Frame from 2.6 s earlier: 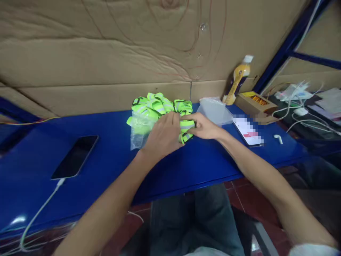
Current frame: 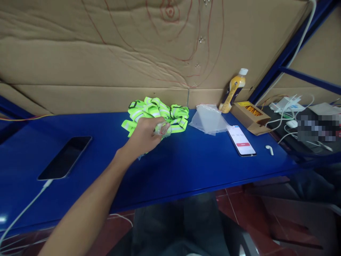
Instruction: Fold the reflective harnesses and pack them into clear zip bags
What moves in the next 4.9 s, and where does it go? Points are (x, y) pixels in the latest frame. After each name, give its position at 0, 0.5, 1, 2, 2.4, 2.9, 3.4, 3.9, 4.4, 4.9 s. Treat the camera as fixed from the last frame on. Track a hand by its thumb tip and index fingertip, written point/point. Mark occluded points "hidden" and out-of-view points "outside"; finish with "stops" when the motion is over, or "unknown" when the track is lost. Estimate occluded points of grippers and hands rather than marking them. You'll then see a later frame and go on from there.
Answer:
clear zip bag: (159, 132) (161, 133) (163, 139) (172, 137) (171, 140) (166, 144) (168, 143) (166, 145) (173, 142) (178, 144)
neon green reflective harness: (161, 130) (164, 131) (163, 142) (172, 139) (171, 142) (165, 148) (168, 146) (166, 148) (174, 144) (178, 146)
left hand: (169, 128)/(158, 135) (172, 126)/(160, 135) (165, 115)/(174, 116) (166, 115)/(172, 118) (163, 115)/(173, 120) (159, 115)/(173, 123) (176, 123)/(173, 119) (164, 112)/(171, 122) (176, 123)/(175, 119) (173, 118)/(162, 110)

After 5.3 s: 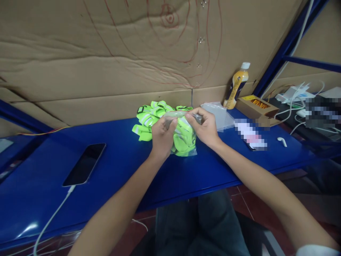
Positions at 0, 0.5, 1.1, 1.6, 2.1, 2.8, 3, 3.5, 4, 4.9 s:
clear zip bag: (183, 135) (177, 136) (180, 142) (180, 141) (174, 138) (169, 134) (170, 134) (172, 134) (175, 135) (174, 139)
neon green reflective harness: (183, 137) (177, 138) (180, 144) (179, 144) (174, 141) (169, 136) (169, 136) (171, 137) (175, 138) (174, 141)
left hand: (179, 118)/(178, 120) (170, 112)/(174, 122) (179, 117)/(177, 128) (183, 120)/(179, 129) (176, 117)/(176, 123) (166, 112)/(166, 118) (165, 111)/(166, 117) (168, 113)/(170, 118) (175, 117)/(175, 119) (178, 119)/(177, 120)
right hand: (184, 114)/(188, 117) (181, 122)/(184, 119) (179, 129)/(185, 127) (181, 126)/(188, 132) (182, 126)/(188, 129) (184, 125)/(191, 128) (185, 123)/(189, 126) (184, 123)/(190, 125) (185, 121)/(190, 126) (184, 121)/(187, 127)

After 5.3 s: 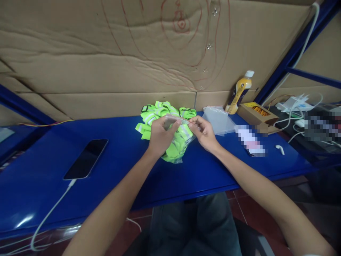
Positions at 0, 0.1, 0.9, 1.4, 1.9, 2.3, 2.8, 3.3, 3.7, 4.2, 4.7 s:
clear zip bag: (177, 140) (177, 142) (177, 142) (178, 140) (179, 138) (182, 140) (173, 132) (179, 129) (185, 122) (175, 119) (126, 127)
neon green reflective harness: (177, 143) (176, 145) (176, 145) (177, 142) (178, 139) (181, 141) (172, 134) (179, 132) (184, 124) (175, 121) (126, 130)
left hand: (182, 122)/(183, 122) (182, 121)/(182, 121) (183, 122)/(182, 125) (180, 118)/(181, 122) (175, 115)/(175, 120) (174, 115)/(174, 120) (161, 108)/(165, 113) (182, 120)/(172, 116) (189, 127)/(184, 120) (180, 112)/(175, 115) (132, 116)/(114, 120)
right hand: (187, 124)/(189, 127) (187, 124)/(188, 126) (187, 125)/(189, 131) (186, 124)/(190, 130) (194, 121)/(196, 126) (195, 118)/(198, 126) (171, 154)/(173, 136) (173, 147)/(173, 130) (182, 136)/(182, 127) (175, 142)/(176, 132) (208, 133)/(213, 122)

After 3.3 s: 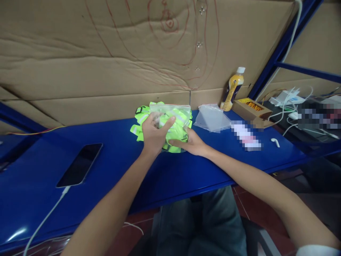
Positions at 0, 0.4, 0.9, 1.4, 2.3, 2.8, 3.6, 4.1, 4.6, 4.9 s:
clear zip bag: (173, 127) (179, 119) (167, 117) (120, 129) (112, 131) stops
neon green reflective harness: (174, 130) (178, 122) (169, 119) (120, 132) (113, 132) stops
clear zip bag: (212, 118) (212, 118) (212, 118) (209, 115) (176, 115) (171, 113) (174, 128) (178, 126) (179, 136) (179, 134)
left hand: (176, 118)/(166, 114) (183, 125)/(178, 118) (173, 110)/(169, 113) (125, 117)/(107, 123) (176, 125)/(179, 129) (162, 123)/(160, 114) (166, 126)/(166, 137) (178, 138)/(171, 113) (178, 142)/(177, 122) (177, 143)/(176, 117)
right hand: (168, 146)/(168, 129) (176, 134)/(177, 125) (170, 140)/(171, 131) (205, 130)/(209, 119) (177, 135)/(170, 131) (185, 119)/(190, 120) (181, 127)/(188, 128) (181, 126)/(182, 123) (175, 142)/(185, 143) (174, 140)/(173, 142)

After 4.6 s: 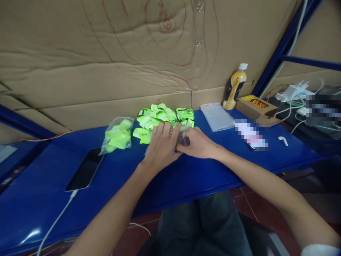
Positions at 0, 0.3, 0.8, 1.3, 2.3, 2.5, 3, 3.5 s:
clear zip bag: (181, 138) (181, 137) (181, 135) (181, 150) (179, 151) (175, 153) stops
neon green reflective harness: (185, 117) (185, 117) (185, 117) (184, 115) (191, 110) (195, 88) (185, 88) (178, 84)
left hand: (181, 144)/(179, 124) (180, 144)/(178, 119) (179, 142)/(177, 121) (186, 156)/(182, 126) (181, 138)/(178, 130) (179, 127)/(176, 119) (185, 82)/(180, 65) (160, 63)/(155, 66)
right hand: (178, 144)/(187, 145) (177, 143)/(176, 144) (190, 147)/(177, 140) (181, 120)/(182, 113) (194, 105)/(197, 105) (201, 80)/(204, 83) (181, 58)/(188, 71) (185, 61)/(193, 52)

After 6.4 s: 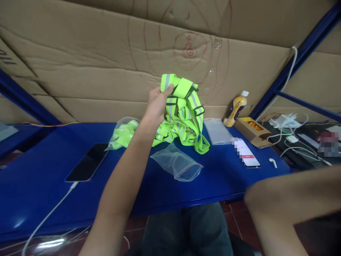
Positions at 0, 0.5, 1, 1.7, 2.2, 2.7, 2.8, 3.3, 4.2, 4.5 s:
neon green reflective harness: (184, 110) (187, 110) (184, 110) (196, 106) (201, 127) (199, 126) (201, 127) (199, 127) (209, 122) (210, 121)

